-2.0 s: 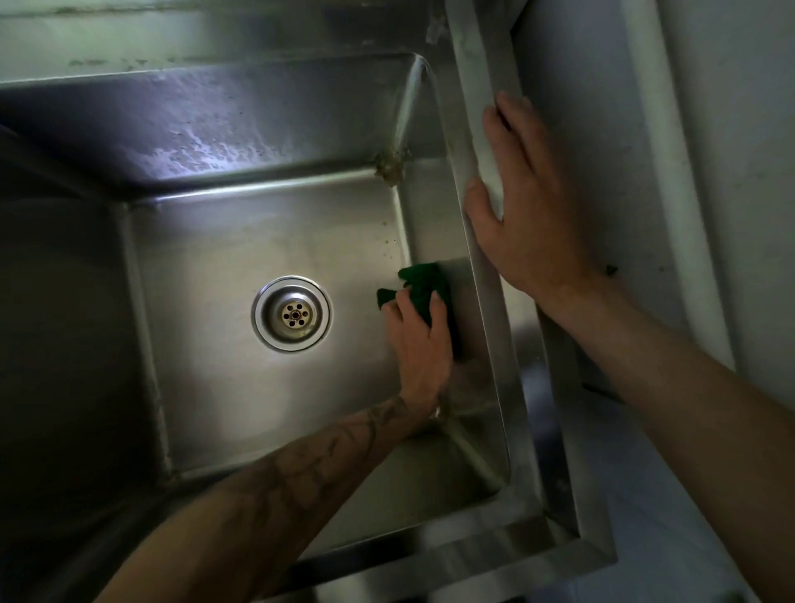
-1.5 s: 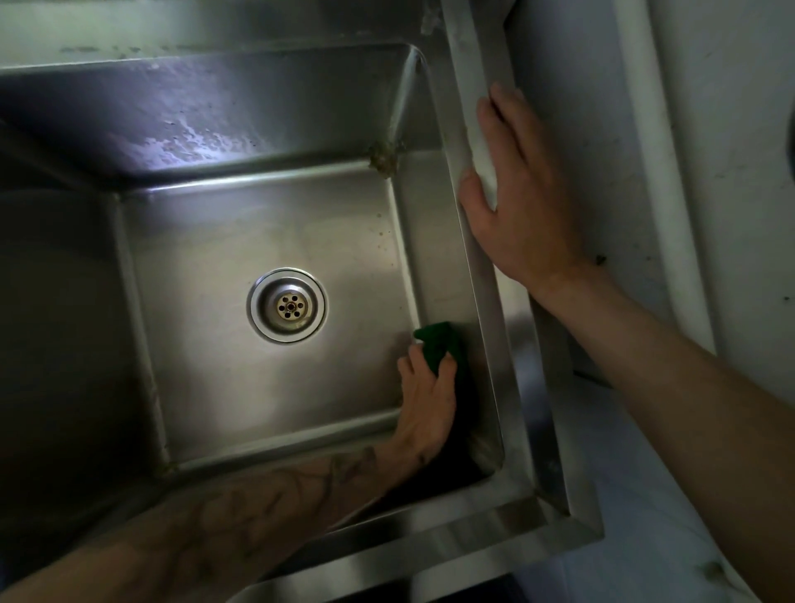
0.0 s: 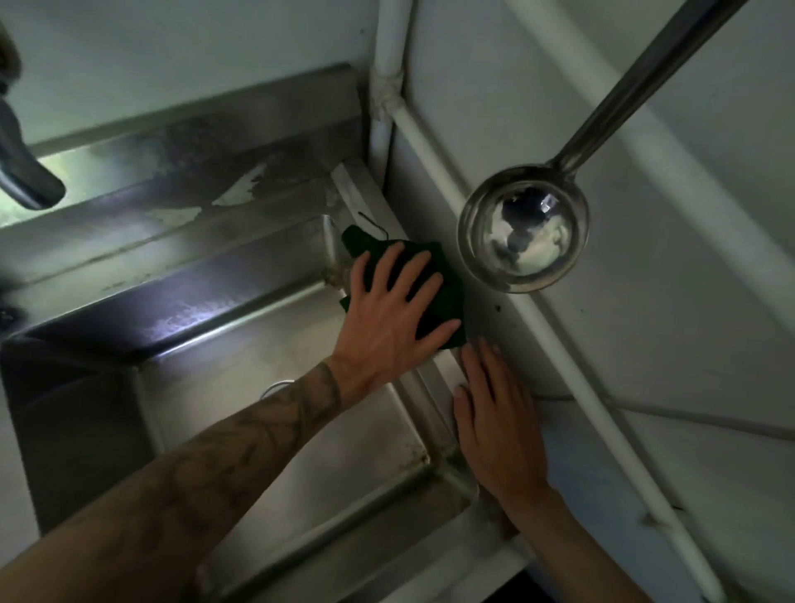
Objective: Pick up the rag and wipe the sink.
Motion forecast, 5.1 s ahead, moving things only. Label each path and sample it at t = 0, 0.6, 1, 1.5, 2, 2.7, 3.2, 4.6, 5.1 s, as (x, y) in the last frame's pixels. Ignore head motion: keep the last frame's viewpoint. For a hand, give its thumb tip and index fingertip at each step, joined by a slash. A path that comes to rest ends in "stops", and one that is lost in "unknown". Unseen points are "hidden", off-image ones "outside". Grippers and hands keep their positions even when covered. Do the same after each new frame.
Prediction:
green rag: (407, 286) (381, 232) (387, 241) (391, 267) (405, 280) (463, 381) (479, 399) (506, 524) (453, 562)
left hand: (449, 320)/(429, 280) (420, 255)/(407, 228) (432, 263)/(418, 232) (437, 289)/(422, 254) (449, 302)/(431, 268) (493, 418)/(490, 372) (503, 440)/(504, 394) outside/(353, 549) outside/(353, 555)
right hand: (464, 390)/(473, 350) (463, 393)/(473, 351) (473, 413)/(483, 372) (495, 443)/(507, 398) (502, 451)/(515, 410) (517, 466)/(534, 429) (540, 489)/(554, 452) (477, 557)/(487, 483) (430, 579)/(427, 521)

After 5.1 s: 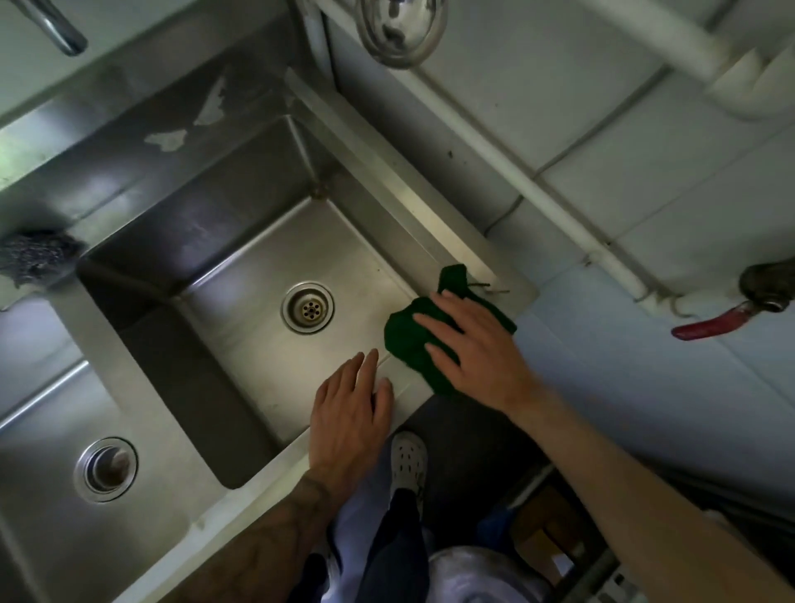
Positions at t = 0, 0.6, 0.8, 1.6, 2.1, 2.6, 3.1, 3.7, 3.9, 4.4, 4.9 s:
green rag: (443, 329) (434, 346) (373, 398) (402, 374) (312, 457) (222, 535) (165, 480) (107, 374) (78, 334) (80, 334) (172, 487)
left hand: (384, 383)/(373, 357) (338, 429)/(331, 395) (337, 426)/(334, 400) (262, 498)/(254, 459) (159, 568)/(153, 519) outside/(148, 540) (142, 586)/(157, 549) (148, 592)/(159, 550) (152, 592)/(162, 551) (156, 595)/(167, 557) (133, 596)/(154, 547)
right hand: (427, 341)/(419, 310) (423, 339)/(427, 313) (357, 400)/(361, 368) (385, 373)/(394, 345) (296, 457)/(306, 423) (204, 539)/(215, 497) (154, 487)/(163, 444) (91, 378)/(107, 343) (61, 337)/(76, 306) (66, 340)/(81, 308) (154, 485)/(172, 448)

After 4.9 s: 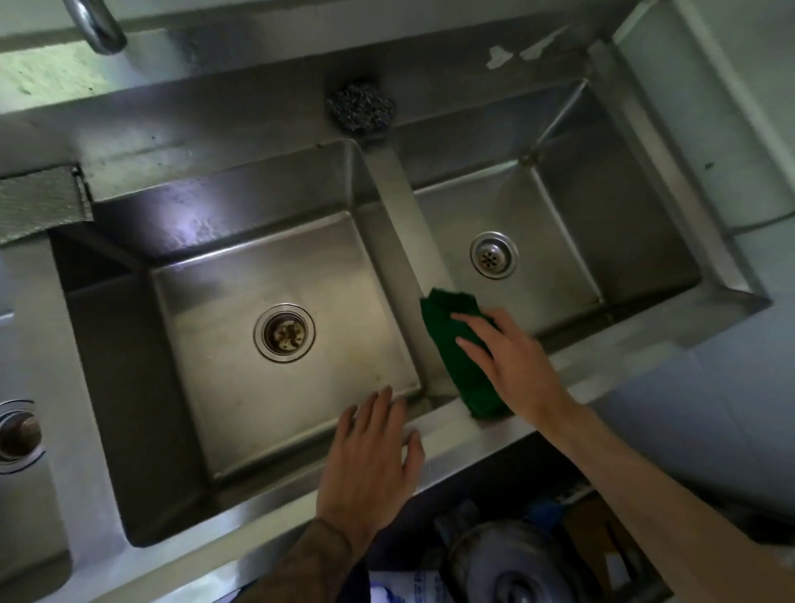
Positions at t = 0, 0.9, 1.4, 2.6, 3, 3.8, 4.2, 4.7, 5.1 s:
green rag: (465, 349) (359, 473) (315, 497) (339, 481) (279, 511) (103, 592) (50, 459) (26, 345) (21, 331)
left hand: (412, 432)/(399, 402) (265, 503)/(267, 481) (257, 517)/(260, 485) (197, 534)/(196, 502) (82, 582)/(69, 531) outside/(45, 540) outside/(42, 545) outside/(46, 551) (47, 602)/(50, 549)
right hand: (462, 340)/(458, 318) (346, 487)/(356, 437) (301, 503)/(320, 461) (326, 485)/(346, 453) (269, 516)/(289, 481) outside/(104, 556) (35, 459)/(60, 410) (7, 345)/(30, 306) outside/(20, 293)

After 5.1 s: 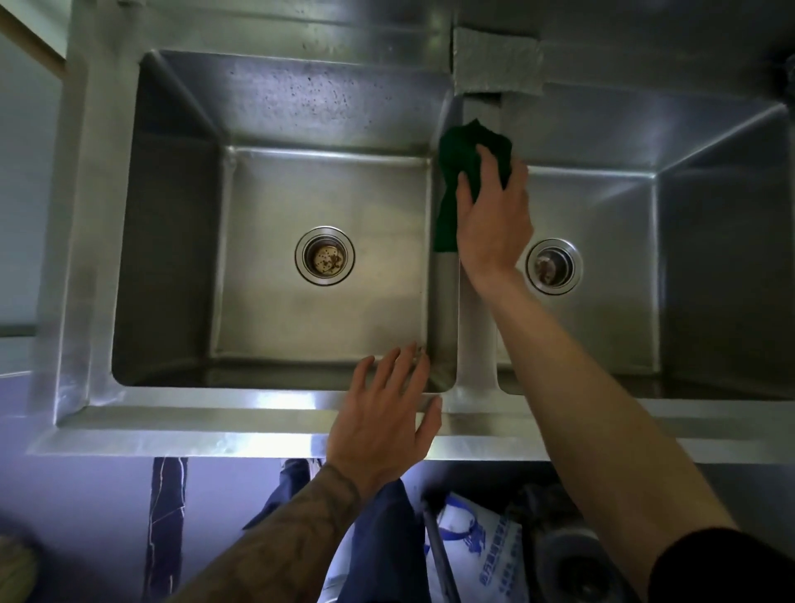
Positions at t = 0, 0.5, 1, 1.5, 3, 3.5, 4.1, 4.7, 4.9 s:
green rag: (472, 179) (476, 302) (513, 415) (426, 415) (241, 414) (155, 408) (54, 357) (88, 190) (82, 203)
left hand: (432, 399)/(416, 361) (429, 399)/(415, 363) (412, 394)/(408, 363) (288, 392)/(283, 365) (113, 386)/(87, 360) (43, 409)/(18, 386) (12, 404)/(48, 397) (55, 375)/(64, 387) (60, 373)/(55, 386)
right hand: (466, 174)/(484, 145) (472, 300)/(475, 267) (492, 419)/(506, 397) (405, 415)/(415, 380) (224, 432)/(230, 389) (133, 435)/(116, 393) (33, 383)/(11, 361) (41, 190)/(43, 163) (39, 208)/(35, 183)

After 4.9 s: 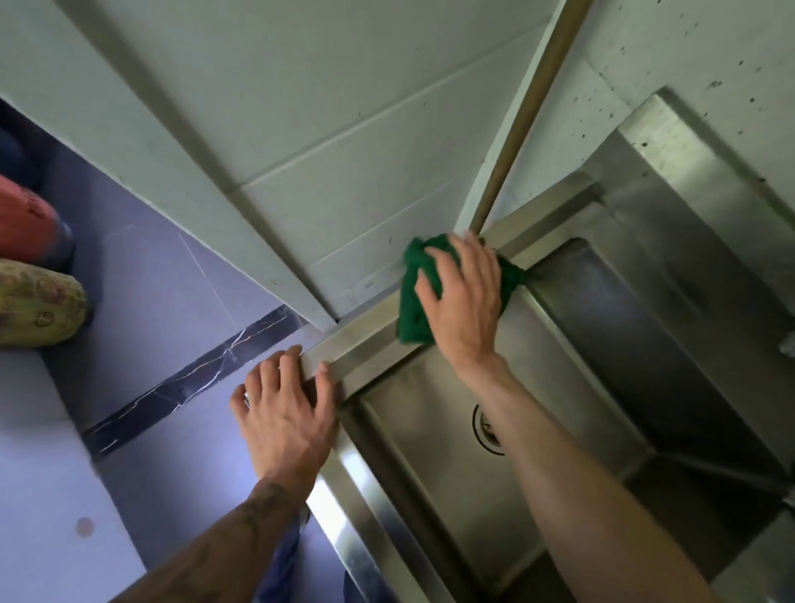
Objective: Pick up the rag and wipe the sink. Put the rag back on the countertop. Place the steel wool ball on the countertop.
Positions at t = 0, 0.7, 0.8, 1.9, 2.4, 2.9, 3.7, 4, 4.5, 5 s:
green rag: (448, 285) (552, 215) (525, 234) (347, 381) outside outside outside outside outside outside
left hand: (319, 368)/(298, 359) (316, 370)/(294, 364) (315, 369)/(294, 366) (302, 390)/(315, 386) outside unknown
right hand: (426, 266)/(438, 247) (539, 188)/(548, 181) (513, 206)/(520, 195) (325, 399)/(345, 370) outside unknown

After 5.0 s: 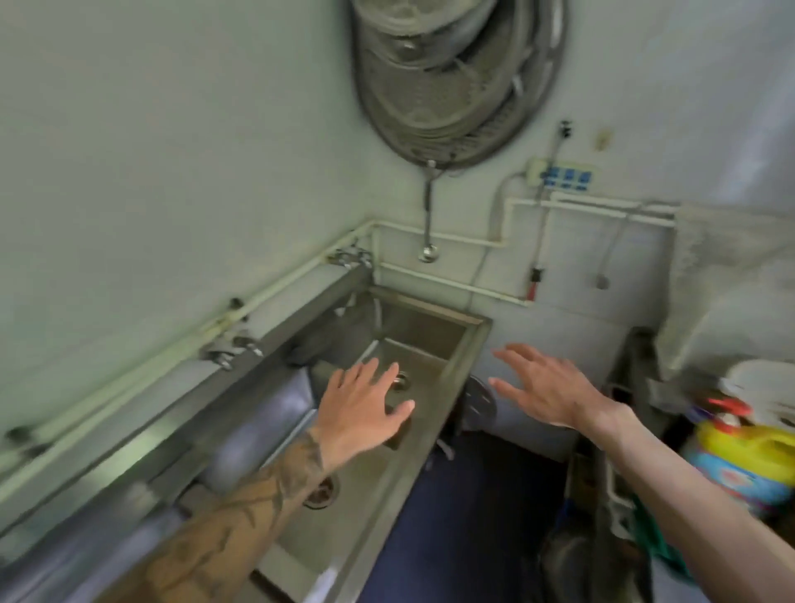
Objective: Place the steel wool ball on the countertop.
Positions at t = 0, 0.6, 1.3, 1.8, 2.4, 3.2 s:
steel wool ball: (298, 352) (298, 352) (298, 352) (302, 361) (358, 345) (766, 582)
silver scouring pad: (181, 474) (181, 474) (181, 474) (195, 454) (280, 386) (647, 518)
left hand: (412, 396)/(395, 356) (270, 385)/(241, 373) (222, 457)/(196, 443) (213, 446)/(205, 444) (276, 392)/(279, 386) (624, 517)/(631, 502)
right hand: (488, 376)/(491, 345) (332, 339)/(328, 323) (309, 367)/(302, 350) (312, 364)/(298, 358) (360, 356)/(356, 341) outside/(759, 567)

